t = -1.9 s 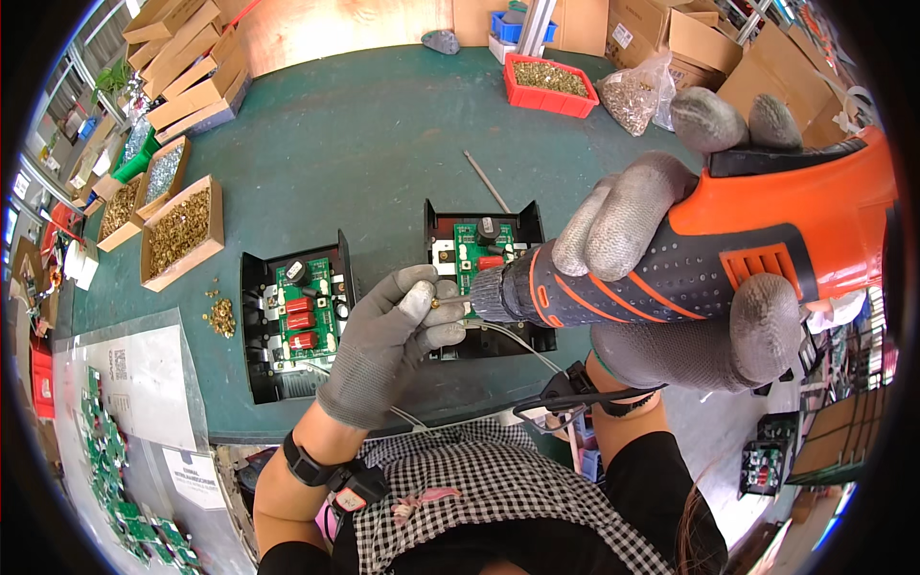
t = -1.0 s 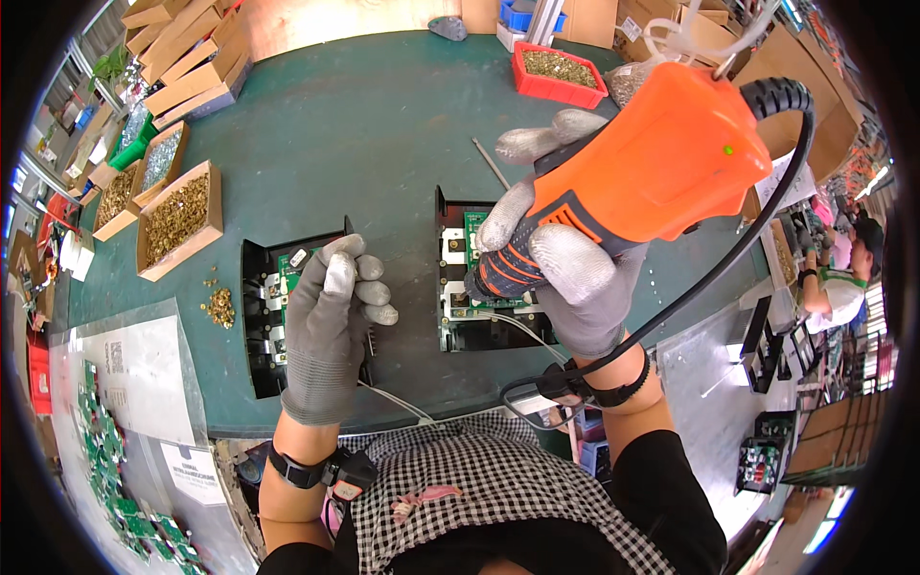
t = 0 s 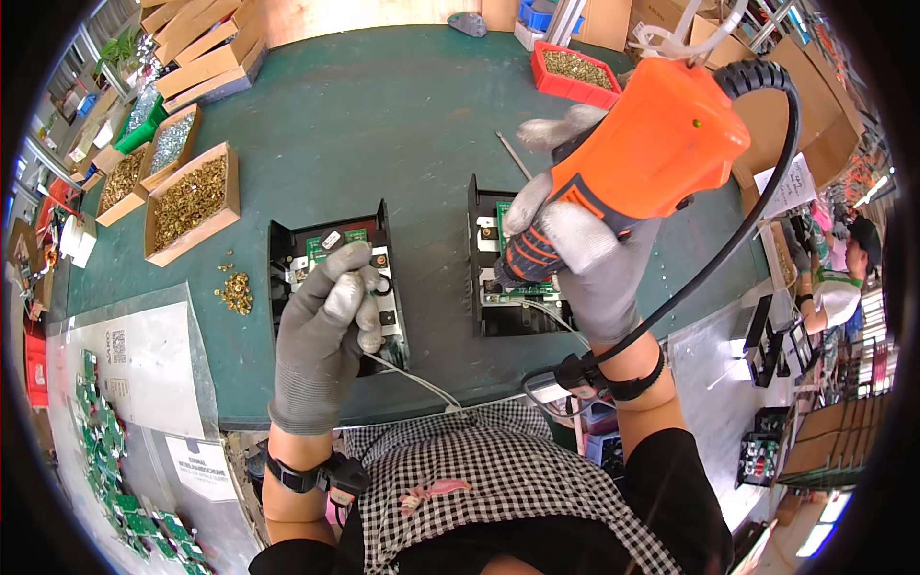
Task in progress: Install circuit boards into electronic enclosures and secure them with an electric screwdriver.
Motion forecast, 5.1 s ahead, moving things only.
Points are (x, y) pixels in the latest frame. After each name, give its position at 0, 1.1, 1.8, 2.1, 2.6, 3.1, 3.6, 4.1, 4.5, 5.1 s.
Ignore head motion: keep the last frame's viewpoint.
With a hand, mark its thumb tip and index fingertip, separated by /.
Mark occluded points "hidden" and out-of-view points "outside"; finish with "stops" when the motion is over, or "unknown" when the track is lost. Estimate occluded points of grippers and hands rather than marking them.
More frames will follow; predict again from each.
orange electric screwdriver: (625, 170) (514, 225) (443, 158) (451, 166) (377, 245) (259, 298) (596, 97) (273, 245) (220, 219) (293, 192)
black enclosure with circuit board: (338, 292) (329, 299) (339, 297) (336, 295) (333, 297) (333, 297) (333, 297) (333, 297) (333, 297) (332, 310)
left hand: (345, 274)/(365, 248) (303, 320)/(299, 287) (328, 330)/(347, 313) (331, 325)/(345, 302) (262, 311)/(278, 270) (283, 331)/(303, 303) (239, 306)/(247, 301) (316, 337)/(308, 321) (311, 338)/(306, 321) (319, 263)/(338, 224)
right hand: (548, 204)/(571, 114) (379, 289)/(446, 88) (337, 267)/(339, 142) (348, 262)/(353, 145) (414, 259)/(317, 124) (455, 504)/(205, 91) (654, 243)/(484, 81) (350, 264)/(218, 76) (227, 244)/(205, 105) (232, 294)/(245, 152)

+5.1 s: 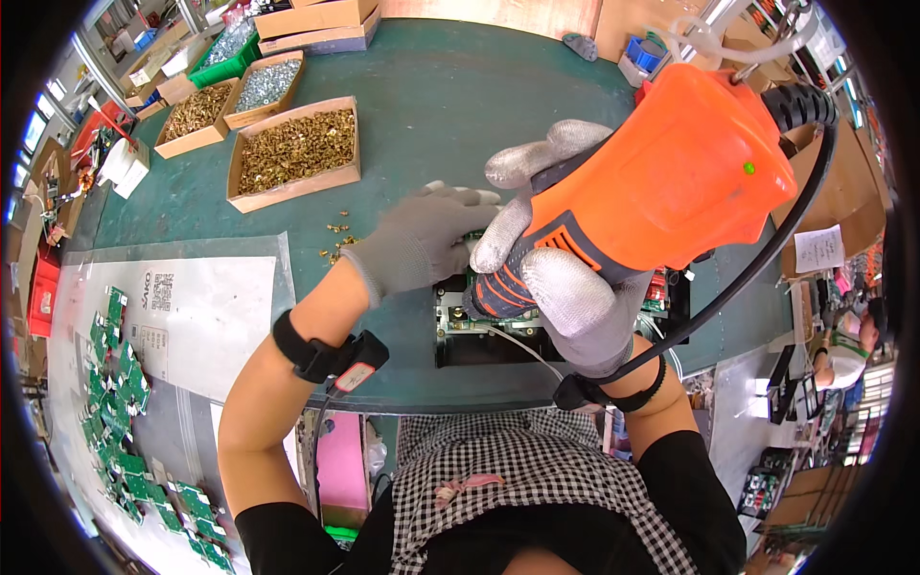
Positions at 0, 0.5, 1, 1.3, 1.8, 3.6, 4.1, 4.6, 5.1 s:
orange electric screwdriver: (640, 194) (606, 172) (590, 166) (591, 172) (694, 222) (784, 267) (777, 259) (801, 276) (796, 280)
black enclosure with circuit board: (654, 295) (654, 295) (654, 295) (654, 295) (654, 295) (639, 282) (607, 301) (615, 290) (611, 288)
black enclosure with circuit board: (496, 295) (493, 302) (492, 313) (492, 317) (498, 312) (481, 301) stops
left hand: (486, 246)/(513, 213) (479, 259)/(494, 222) (484, 256)/(489, 232) (491, 258)/(495, 237) (493, 255)/(497, 238) (638, 257)/(656, 234) (620, 264)/(639, 247) (630, 272)/(641, 246) (634, 280)/(641, 244)
right hand: (505, 263)/(548, 125) (470, 247)/(506, 129) (450, 261)/(487, 158) (440, 269)/(485, 145) (538, 262)/(578, 150) (753, 276)/(772, 207) (743, 248)/(735, 218) (775, 275)/(788, 221) (770, 281)/(791, 233)

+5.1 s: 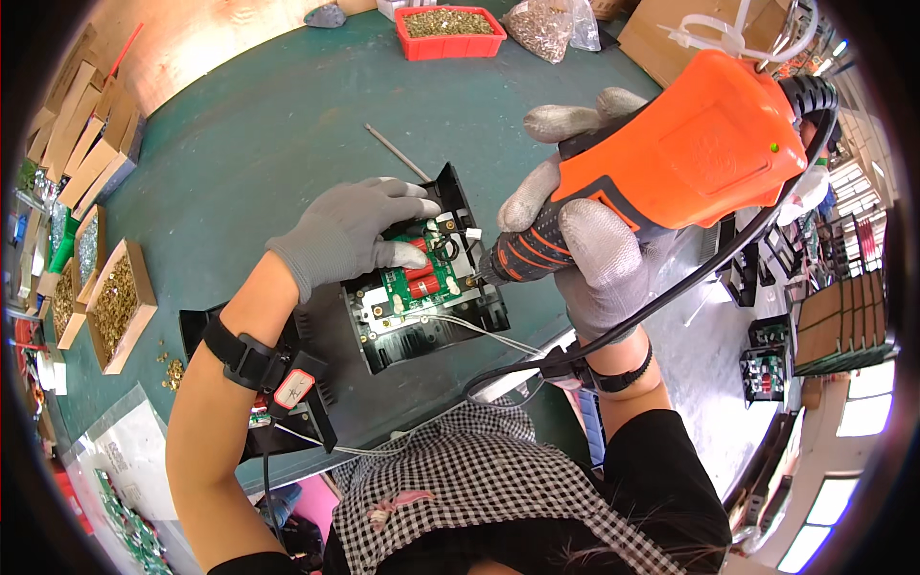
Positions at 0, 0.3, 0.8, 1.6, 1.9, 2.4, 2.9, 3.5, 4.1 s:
orange electric screwdriver: (647, 170) (645, 164) (658, 81) (587, 74) (599, 52) (394, 45) (381, 55) (182, 211) (237, 218)
black enclosure with circuit board: (423, 273) (426, 270) (422, 262) (420, 261) (410, 259) (393, 296) stops
black enclosure with circuit board: (259, 381) (259, 381) (259, 381) (259, 381) (259, 381) (259, 381) (259, 381) (291, 386) (299, 387)
left hand: (422, 264)/(426, 208) (423, 265)/(426, 206) (381, 269)/(373, 177) (383, 316)/(355, 204) (377, 320)/(343, 197) (222, 318)/(187, 244) (189, 336)/(178, 294) (211, 360)/(208, 333) (257, 346)/(260, 319)
right hand: (568, 208)/(601, 85) (540, 201)/(585, 94) (544, 108)/(572, 10) (493, 118)/(506, 71) (507, 78)/outside (309, 139)/(335, 51) (310, 133)/(335, 61) (170, 299)/(169, 238) (212, 298)/(209, 212)

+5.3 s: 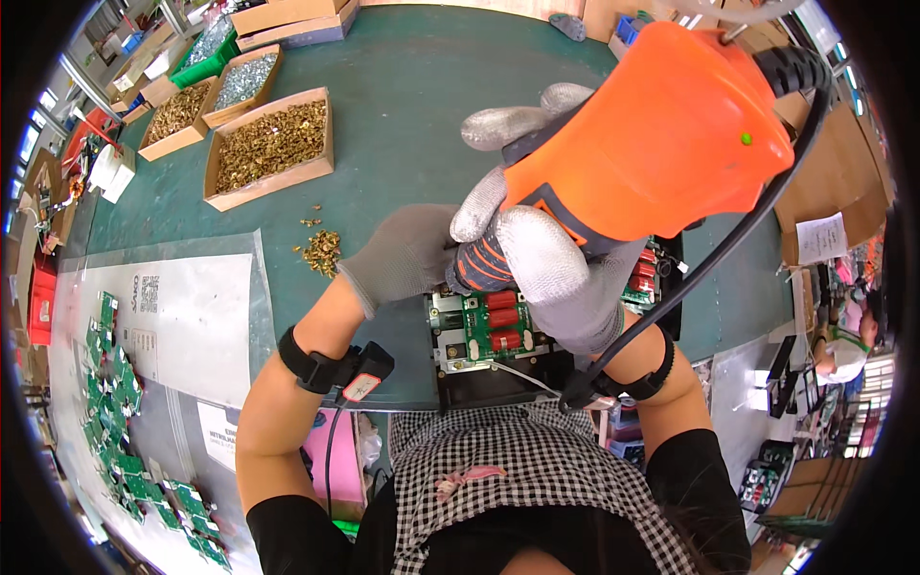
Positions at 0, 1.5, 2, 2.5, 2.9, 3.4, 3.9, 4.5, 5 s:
orange electric screwdriver: (625, 165) (753, 137) (780, 143) stops
black enclosure with circuit board: (644, 280) (644, 280) (623, 262) (760, 395) (753, 487) (798, 499) stops
black enclosure with circuit board: (496, 323) (496, 321) (492, 326) (680, 401) (757, 476) (750, 482) (739, 487) (752, 486) (752, 486)
black enclosure with white pads: (783, 377) (783, 377) (783, 377) (783, 377) (783, 377) (783, 377) (783, 377) (776, 374) (743, 398)
left hand: (480, 260)/(485, 231) (475, 257)/(479, 245) (512, 308)/(530, 308) (560, 349)/(619, 321) (747, 457)/(757, 464) (735, 458)/(745, 463) (701, 369)/(722, 362) (696, 365)/(719, 349) (741, 357)/(749, 340)
right hand: (484, 216)/(538, 84) (692, 125)/(688, 95) (647, 280)/(651, 273) (766, 401)/(764, 404) (753, 494)/(758, 488) (738, 507)/(756, 499) (720, 478)/(745, 467) (775, 392)/(771, 388) (786, 393)/(793, 369)

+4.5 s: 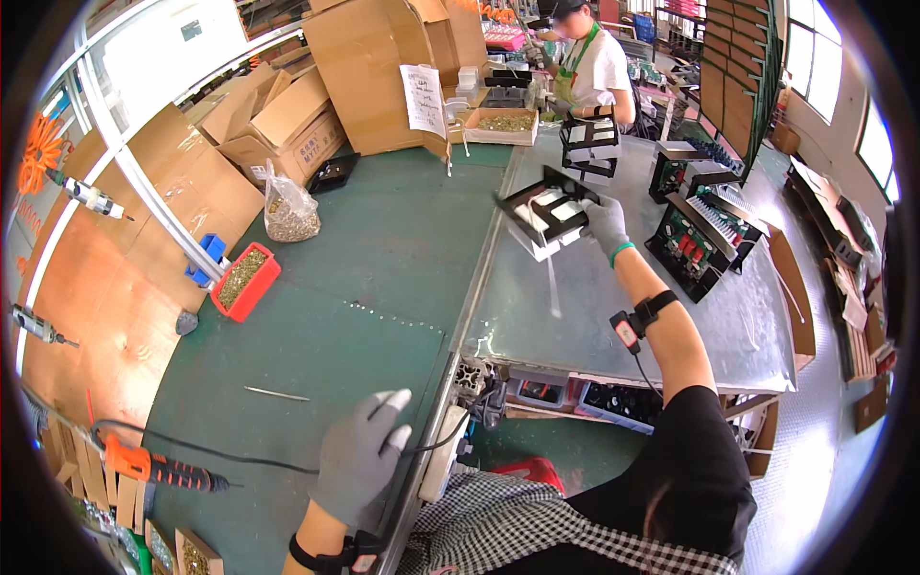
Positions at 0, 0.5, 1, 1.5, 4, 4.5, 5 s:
black enclosure with white pads: (546, 211) (504, 338) (285, 559) outside outside stops
black enclosure with white pads: (589, 137) (589, 137) (604, 149) (464, 205) (318, 497) stops
left hand: (406, 433)/(403, 393) (439, 346)/(428, 322) outside outside unknown
right hand: (582, 200)/(577, 202) (528, 254)/(502, 230) (605, 127)/(610, 127) (470, 138)/(459, 133) unknown

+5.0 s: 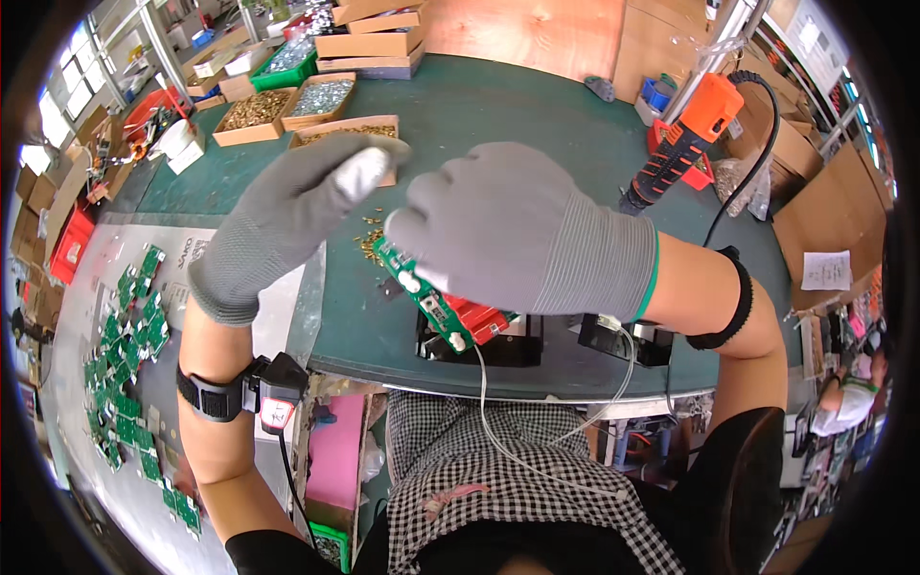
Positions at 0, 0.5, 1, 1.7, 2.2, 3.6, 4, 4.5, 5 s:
orange electric screwdriver: (686, 139) (686, 139) (686, 139) (686, 139) (686, 139) (686, 139) (686, 139) (686, 139) (715, 124)
green circuit board with red capacitors: (443, 295) (488, 288) (484, 288) (471, 302) (471, 302) (489, 272) (492, 272) (483, 283) (483, 283)
green circuit board with red capacitors: (183, 506) (183, 506) (183, 506) (166, 504) (215, 457) (667, 306) (630, 297) stops
green circuit board with red capacitors: hidden hidden hidden (153, 468) (206, 414) stops
left hand: (386, 175)/(393, 172) (242, 255)/(251, 235) (123, 448)/(118, 429) (169, 518)/(169, 518) (220, 484)/(214, 479) (564, 324)/(575, 302) (520, 303)/(525, 283) (359, 275)/(357, 259) (396, 259)/(393, 251)
right hand: (440, 256)/(441, 235) (492, 251)/(501, 233) (490, 253)/(490, 229) (527, 244)/(506, 218) (520, 356)/(502, 345) (685, 290)/(674, 264) (643, 280)/(627, 263) (659, 264)/(649, 229) (715, 108)/(685, 87)

